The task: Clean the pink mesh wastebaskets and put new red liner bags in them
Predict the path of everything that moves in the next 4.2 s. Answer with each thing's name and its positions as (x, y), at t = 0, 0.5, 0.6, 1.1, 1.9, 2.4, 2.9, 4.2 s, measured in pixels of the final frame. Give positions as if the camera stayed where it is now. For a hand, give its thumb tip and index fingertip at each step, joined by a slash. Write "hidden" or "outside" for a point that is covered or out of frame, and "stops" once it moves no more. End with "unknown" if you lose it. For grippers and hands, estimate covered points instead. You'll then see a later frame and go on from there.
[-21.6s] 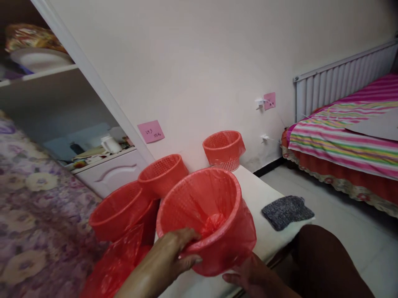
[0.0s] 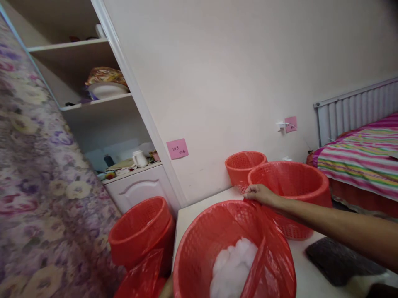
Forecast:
red liner bag: (264, 248) (264, 248) (263, 248) (259, 242) (257, 240) (260, 241) (262, 256) (239, 285)
right hand: (244, 197)/(248, 198) (246, 199)/(248, 201) (246, 198)/(246, 201) (245, 186)/(245, 188) (239, 189)/(240, 191) (251, 180)/(252, 183) (265, 172)/(264, 171) (276, 268)/(277, 285)

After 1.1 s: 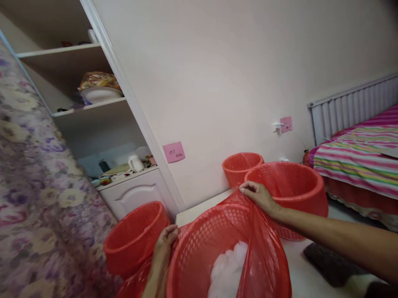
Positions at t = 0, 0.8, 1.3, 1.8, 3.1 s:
red liner bag: (256, 247) (255, 244) (257, 246) (259, 263) (234, 296)
left hand: (180, 232)/(176, 232) (194, 216)/(192, 220) (174, 214)/(174, 219) (171, 265)/(168, 272) outside
right hand: (241, 190)/(241, 192) (236, 193)/(237, 194) (246, 183)/(248, 186) (260, 176)/(259, 174) (271, 277)/(272, 295)

